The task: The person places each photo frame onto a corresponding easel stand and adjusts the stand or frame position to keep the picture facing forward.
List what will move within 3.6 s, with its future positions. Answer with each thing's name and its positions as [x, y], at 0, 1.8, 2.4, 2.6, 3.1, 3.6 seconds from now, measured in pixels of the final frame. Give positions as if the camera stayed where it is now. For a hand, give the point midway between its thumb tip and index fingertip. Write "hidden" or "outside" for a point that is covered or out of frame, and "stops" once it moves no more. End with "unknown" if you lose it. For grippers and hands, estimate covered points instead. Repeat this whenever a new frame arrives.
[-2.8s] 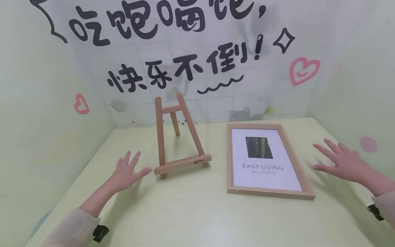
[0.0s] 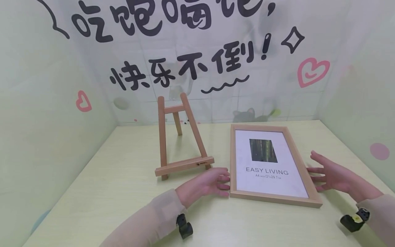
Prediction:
right hand: [305, 155] [305, 176] [305, 179] stops

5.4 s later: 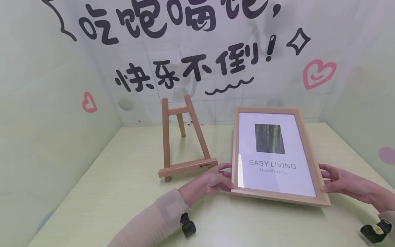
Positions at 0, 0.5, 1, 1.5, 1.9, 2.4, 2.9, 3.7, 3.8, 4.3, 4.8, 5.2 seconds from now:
wooden photo frame: [272, 152] [271, 149] [272, 147] [271, 143] [271, 140] [270, 135] [268, 128] [268, 118] [267, 117] [262, 114] [257, 109] [250, 106]
left hand: [228, 175] [227, 173] [227, 172] [227, 170] [227, 168] [226, 165] [225, 160] [223, 153] [223, 152] [218, 148] [213, 144] [207, 144]
right hand: [313, 175] [312, 174] [310, 173] [311, 169] [308, 165] [306, 163] [303, 156] [300, 146] [300, 145] [294, 141] [288, 136] [280, 133]

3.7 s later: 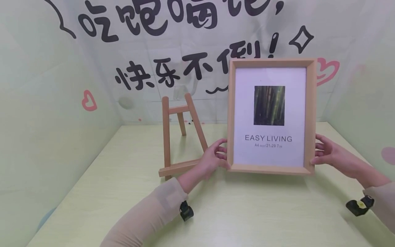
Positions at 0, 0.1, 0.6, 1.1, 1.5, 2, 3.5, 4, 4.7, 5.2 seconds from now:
wooden photo frame: [270, 117] [269, 117] [263, 113] [258, 108] [252, 106] [242, 105] [228, 108] [225, 108] [219, 108] [215, 108]
left hand: [224, 152] [224, 151] [219, 148] [214, 144] [208, 143] [199, 143] [188, 146] [185, 146] [181, 147] [178, 146]
right hand: [302, 146] [302, 145] [296, 141] [290, 136] [282, 133] [272, 132] [258, 132] [254, 131] [249, 130] [246, 129]

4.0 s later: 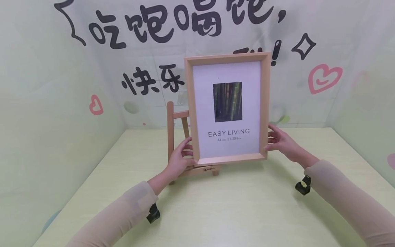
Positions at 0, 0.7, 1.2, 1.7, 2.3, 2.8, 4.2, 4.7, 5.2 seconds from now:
wooden photo frame: [228, 112] [222, 113] [219, 112] [218, 113] [212, 114] [208, 114] [195, 116] [190, 117] [187, 117]
left hand: [189, 149] [185, 150] [182, 150] [178, 136] [172, 134] [169, 134] [155, 136] [151, 137] [146, 138]
right hand: [258, 135] [253, 134] [249, 133] [248, 134] [244, 133] [240, 134] [228, 136] [224, 137] [220, 138]

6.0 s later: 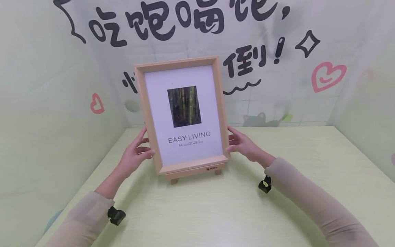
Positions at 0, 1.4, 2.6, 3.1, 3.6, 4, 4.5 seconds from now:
wooden photo frame: [186, 117] [186, 117] [194, 115] [203, 113] [214, 111] [221, 111] [228, 109]
small wooden easel stand: [190, 143] [189, 144] [197, 141] [205, 139] [214, 137] [222, 137] [228, 135]
left hand: [146, 138] [154, 161] [161, 156] [169, 153] [179, 150] [185, 148] [192, 147]
right hand: [220, 137] [217, 155] [223, 154] [230, 154] [239, 153] [246, 152] [252, 151]

